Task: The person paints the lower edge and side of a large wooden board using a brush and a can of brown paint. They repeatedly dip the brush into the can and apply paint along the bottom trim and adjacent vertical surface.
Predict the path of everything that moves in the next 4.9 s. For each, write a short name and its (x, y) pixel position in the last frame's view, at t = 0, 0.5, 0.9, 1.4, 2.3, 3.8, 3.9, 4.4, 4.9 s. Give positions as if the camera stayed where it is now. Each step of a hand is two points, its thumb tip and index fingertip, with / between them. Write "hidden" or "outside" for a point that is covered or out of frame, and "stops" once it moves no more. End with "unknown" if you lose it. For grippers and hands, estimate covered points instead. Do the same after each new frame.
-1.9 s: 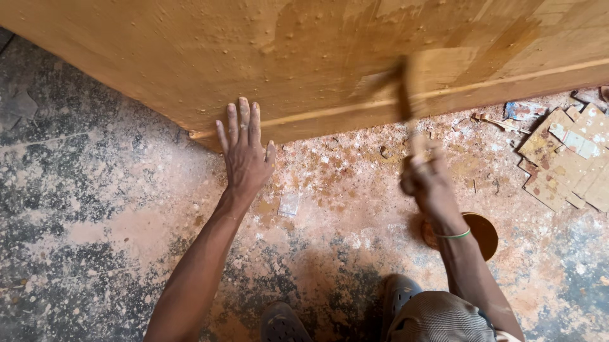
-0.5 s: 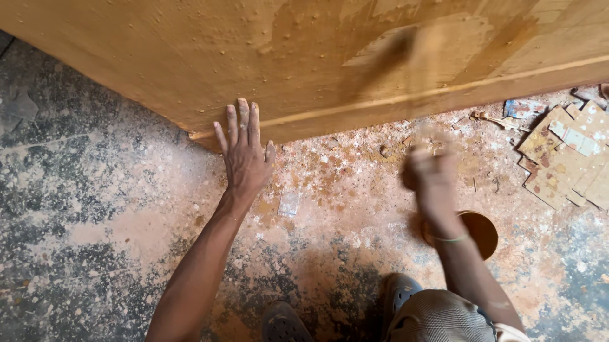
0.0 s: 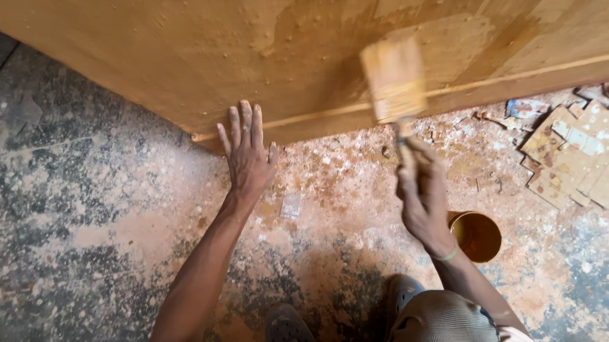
wide paintbrush with wooden handle: (401, 110) (358, 160) (415, 132) (421, 129) (484, 116) (475, 89) (524, 87) (329, 132) outside
right hand: (401, 172)/(407, 147) (364, 186)/(365, 169) (406, 163)/(404, 159) (424, 153)/(420, 157) (465, 142)/(477, 128) (462, 129)/(475, 113) (504, 121)/(515, 109) (369, 167)/(365, 142) (549, 106)/(575, 81)

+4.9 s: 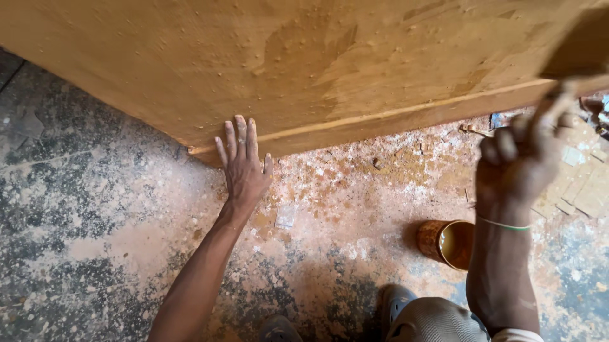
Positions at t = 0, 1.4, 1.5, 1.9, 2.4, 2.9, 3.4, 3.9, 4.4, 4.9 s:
wide paintbrush with wooden handle: (569, 72) (321, 143) (316, 161) (321, 148) (317, 164) (275, 152) (264, 171) (227, 174) (226, 192) (241, 178)
left hand: (270, 159)/(247, 122) (318, 170)/(326, 167) (315, 183)/(323, 182) (316, 185)/(328, 180) (313, 186)/(316, 182) (274, 186)/(288, 186) (262, 195)/(268, 193) (229, 203)/(241, 199) (226, 213)/(230, 208) (256, 209)/(245, 191)
right hand: (520, 117)/(543, 94) (373, 140)/(383, 127) (369, 145)/(379, 130) (367, 142)/(381, 117) (368, 142)/(381, 119) (363, 139)/(375, 119) (341, 145)/(346, 137) stops

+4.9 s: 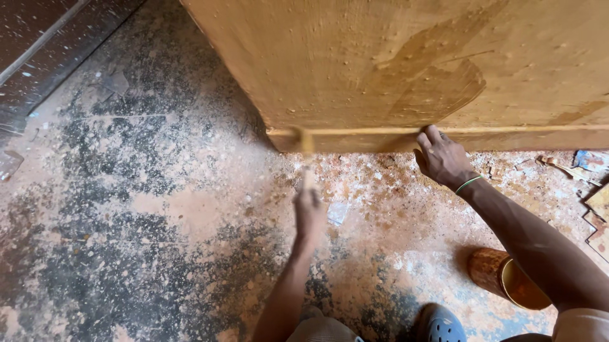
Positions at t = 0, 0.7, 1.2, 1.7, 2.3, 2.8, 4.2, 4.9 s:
wide paintbrush with wooden handle: (307, 160) (269, 166) (262, 164) (347, 160) (290, 155) (226, 171) (251, 186) (282, 177)
left hand: (315, 193)/(307, 174) (278, 188)/(279, 185) (273, 189)/(266, 176) (328, 190)/(331, 180) (298, 185)/(306, 193) (255, 193)/(250, 186) (272, 195)/(272, 190) (300, 197)/(280, 183)

